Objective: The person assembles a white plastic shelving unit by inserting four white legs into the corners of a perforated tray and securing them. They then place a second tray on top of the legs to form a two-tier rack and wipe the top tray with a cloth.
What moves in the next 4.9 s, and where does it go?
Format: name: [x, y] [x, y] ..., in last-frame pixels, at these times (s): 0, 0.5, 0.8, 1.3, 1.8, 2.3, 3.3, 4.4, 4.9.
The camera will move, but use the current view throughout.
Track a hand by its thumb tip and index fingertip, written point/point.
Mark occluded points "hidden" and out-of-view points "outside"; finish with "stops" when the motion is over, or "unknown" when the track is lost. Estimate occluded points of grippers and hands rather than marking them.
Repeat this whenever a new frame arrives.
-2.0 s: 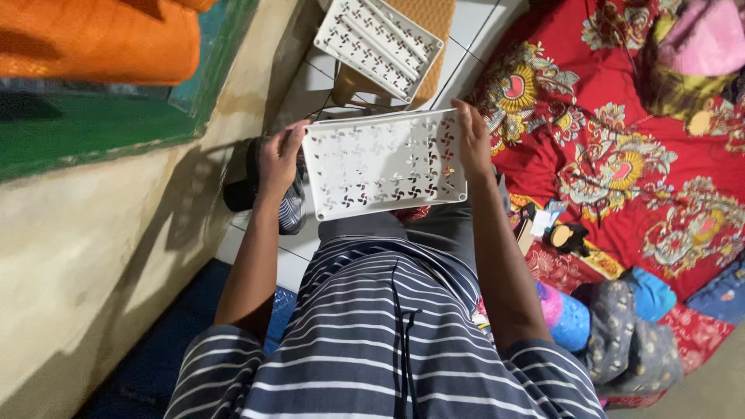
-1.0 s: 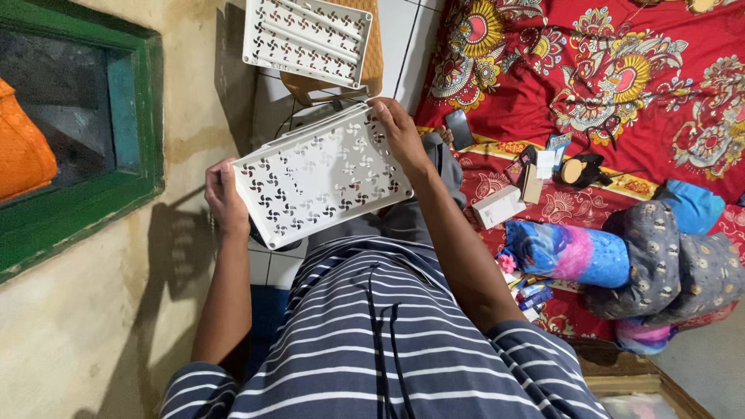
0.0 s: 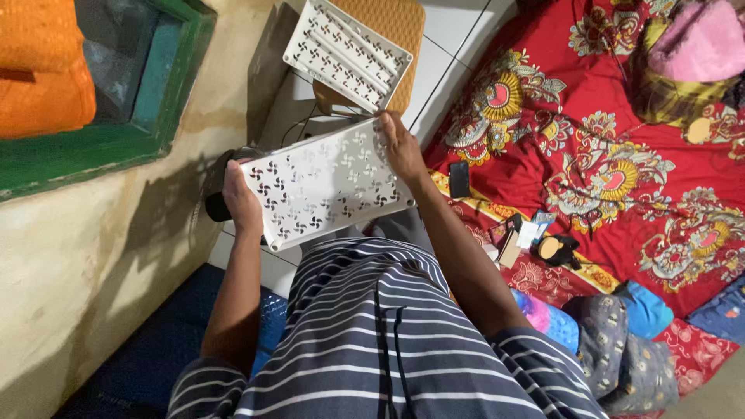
white perforated tray rack: [327, 183] [328, 189] [328, 187] [321, 190] [318, 189] [316, 191] [343, 168] [334, 164] [279, 210]
white plastic tube leg: hidden hidden hidden hidden hidden hidden hidden [372, 14] [317, 106]
white plastic tube leg: hidden hidden hidden hidden hidden hidden hidden [375, 9] [326, 106]
left hand: [230, 165]/[251, 164] [247, 183]/[227, 178] [296, 197]/[257, 186] [291, 198]/[249, 187] [290, 188]/[244, 167] [297, 190]/[248, 170] [294, 194]/[256, 188] [274, 186]/[257, 181] [284, 175]/[281, 156]
right hand: [388, 118]/[379, 115] [377, 137]/[386, 115] [369, 161]/[383, 119] [367, 159]/[383, 117] [361, 180]/[374, 139] [360, 182]/[371, 139] [391, 88]/[392, 81] [394, 72]/[401, 67] [352, 179]/[352, 175]

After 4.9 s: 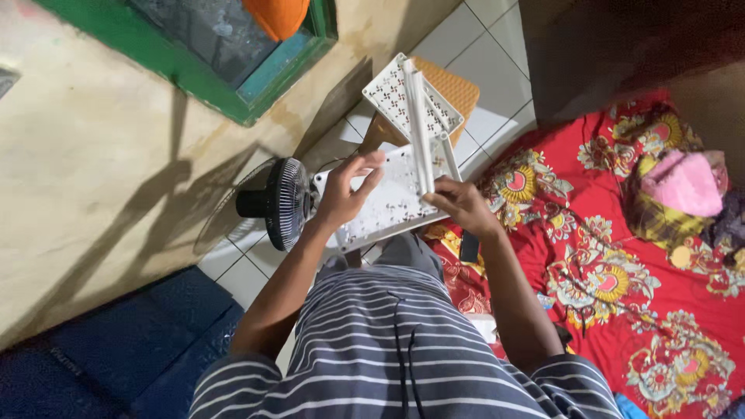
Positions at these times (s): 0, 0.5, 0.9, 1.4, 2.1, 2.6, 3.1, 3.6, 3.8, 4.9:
white plastic tube leg: [416, 128] [346, 173] [331, 181] [335, 206] [347, 218] [343, 225] [348, 232] [360, 248] [362, 261] [349, 237]
white plastic tube leg: [424, 130] [393, 156] [416, 138] [425, 144] [401, 155] [392, 154] [391, 154] [394, 152] [394, 152] [538, 193]
left hand: [379, 175]/[380, 158] [347, 182]/[353, 167] [329, 187]/[334, 173] [340, 217]/[337, 201] [350, 231]/[344, 216] [348, 234]/[342, 221] [354, 244]/[346, 234] [358, 256]/[357, 242] [360, 261]/[360, 249] [351, 240]/[357, 228]
right hand: [427, 200]/[425, 199] [395, 219]/[389, 216] [409, 205]/[398, 196] [401, 206]/[394, 201] [393, 204]/[392, 192] [387, 202]/[387, 189] [388, 202]/[387, 189] [389, 202]/[388, 189] [389, 201]/[389, 188] [487, 199]/[490, 191]

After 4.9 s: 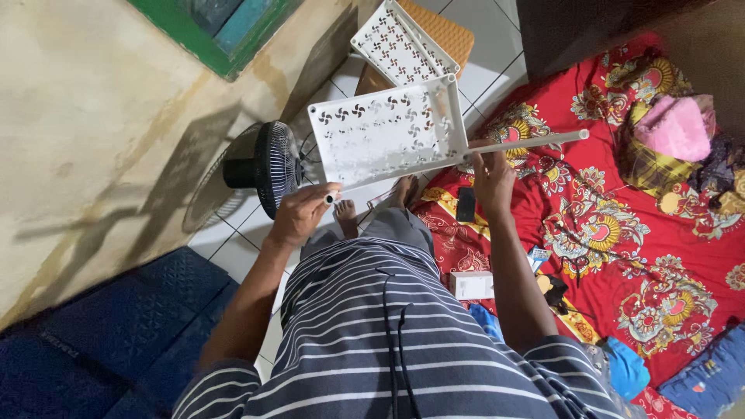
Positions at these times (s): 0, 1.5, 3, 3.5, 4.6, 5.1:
white plastic tube leg: [332, 196] [326, 190] [308, 198] [323, 185] stops
white plastic tube leg: [526, 143] [504, 158] [483, 164] stops
white plastic tube leg: hidden hidden [436, 32] [429, 63] [432, 82] [464, 61]
left hand: [334, 199]/[339, 186] [351, 196]/[335, 164] [339, 178]/[322, 187] [371, 214]/[353, 212] [419, 136]/[411, 131] [423, 95]/[408, 71]
right hand: [474, 153]/[477, 145] [469, 163]/[483, 151] [511, 104]/[478, 128] [443, 106]/[440, 95] [460, 97]/[455, 93] [513, 93]/[510, 84]

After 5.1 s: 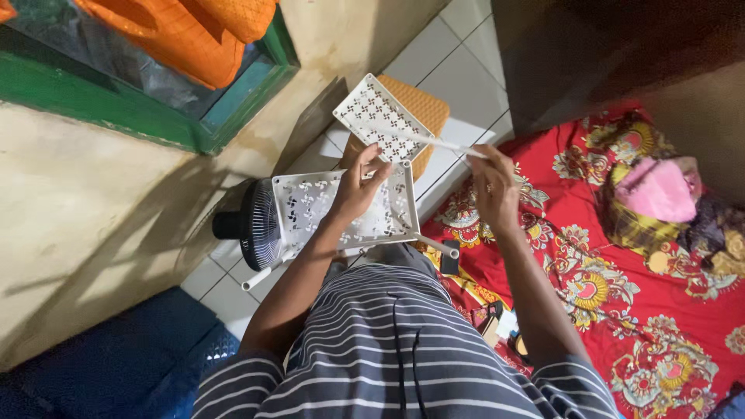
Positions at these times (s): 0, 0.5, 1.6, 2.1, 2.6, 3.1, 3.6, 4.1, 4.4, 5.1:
white plastic tube leg: [425, 140] [383, 143] [413, 147] [420, 149] [412, 161] hidden hidden hidden hidden [421, 165]
left hand: [388, 167]/[375, 143] [382, 151]/[383, 140] [408, 162]/[411, 146] [414, 158]/[415, 139] [406, 170]/[400, 163] [403, 171]/[399, 153] [408, 171]/[398, 160] [398, 168]/[393, 158] [409, 170]/[399, 153] [415, 168]/[405, 160]
right hand: [476, 168]/[473, 159] [418, 169]/[420, 155] [424, 131]/[412, 120] [432, 133]/[418, 135] [414, 121]/[428, 150] [431, 119]/[419, 152] [407, 137]/[427, 161] [409, 123]/[413, 159] [405, 142]/[411, 164] [442, 112]/[445, 147]

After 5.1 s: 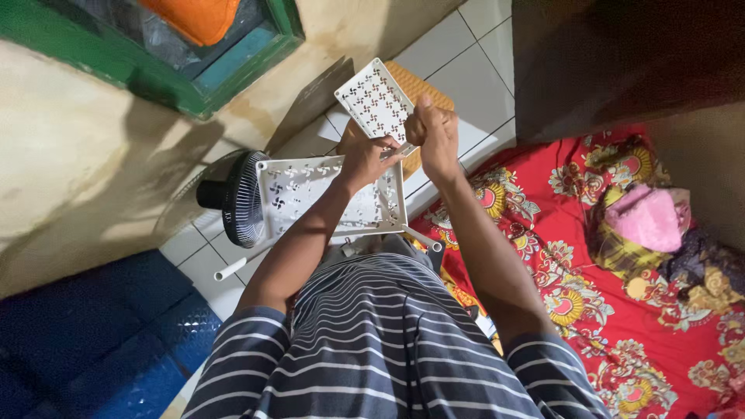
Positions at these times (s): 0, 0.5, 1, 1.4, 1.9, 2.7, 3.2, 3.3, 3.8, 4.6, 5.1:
white perforated tray rack: [332, 197] [336, 206] [352, 217] [352, 217] [347, 207] [302, 199] [338, 189] [340, 188] [343, 189] [364, 195] [370, 197]
white plastic tube leg: [404, 149] [426, 137] stops
white plastic tube leg: hidden hidden [365, 165] [363, 156] [403, 145] [414, 137] [326, 145] [322, 143] [324, 140] [338, 130] [352, 122]
left hand: [403, 158]/[395, 148] [378, 172]/[364, 162] [387, 155]/[382, 150] [380, 157]/[374, 157] [362, 174]/[356, 166] [330, 197]/[326, 174] [291, 170]/[290, 151] [292, 166]/[286, 143] [296, 156]/[294, 147] [319, 151]/[319, 142] [331, 154]/[331, 140]
right hand: [430, 97]/[431, 134] [411, 161]/[408, 161] [394, 175]/[394, 173] [393, 172]/[398, 172] [449, 154]/[446, 152] [446, 164]/[451, 157] [323, 156]/[324, 148] [318, 154]/[318, 145] [306, 149]/[307, 140] [309, 128]/[312, 122] [325, 109]/[318, 110]

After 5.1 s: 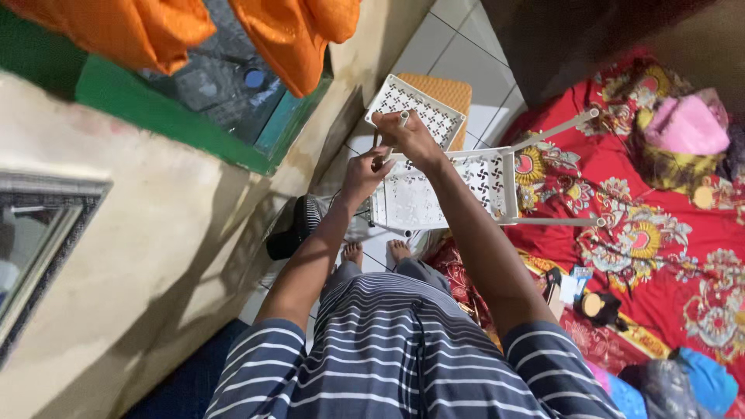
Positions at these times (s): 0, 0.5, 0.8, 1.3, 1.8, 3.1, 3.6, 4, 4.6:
white perforated tray rack: [443, 189] [446, 189] [444, 189] [447, 186] [449, 187] [449, 193] [424, 189] [418, 186] [403, 183]
white plastic tube leg: [556, 221] [556, 221] [556, 221] [556, 221] [556, 221] [556, 221] [556, 221] [556, 221] [505, 204]
white plastic tube leg: [393, 128] [406, 136] [401, 133] [411, 126] [396, 132] [398, 138] [357, 145] stops
left hand: [392, 162]/[386, 150] [389, 158]/[388, 150] [392, 160]/[389, 155] [389, 157]/[387, 149] [389, 160]/[387, 157] [381, 170]/[375, 167] [359, 158]/[358, 155] [344, 184]/[334, 174] [465, 243]/[464, 236]
right hand: [384, 121]/[375, 126] [394, 112]/[393, 142] [375, 145]/[394, 157] [403, 98]/[394, 134] [371, 128]/[394, 149] [384, 113]/[386, 143] [424, 167]/[420, 161] [465, 199]/[459, 202] [483, 195]/[471, 191]

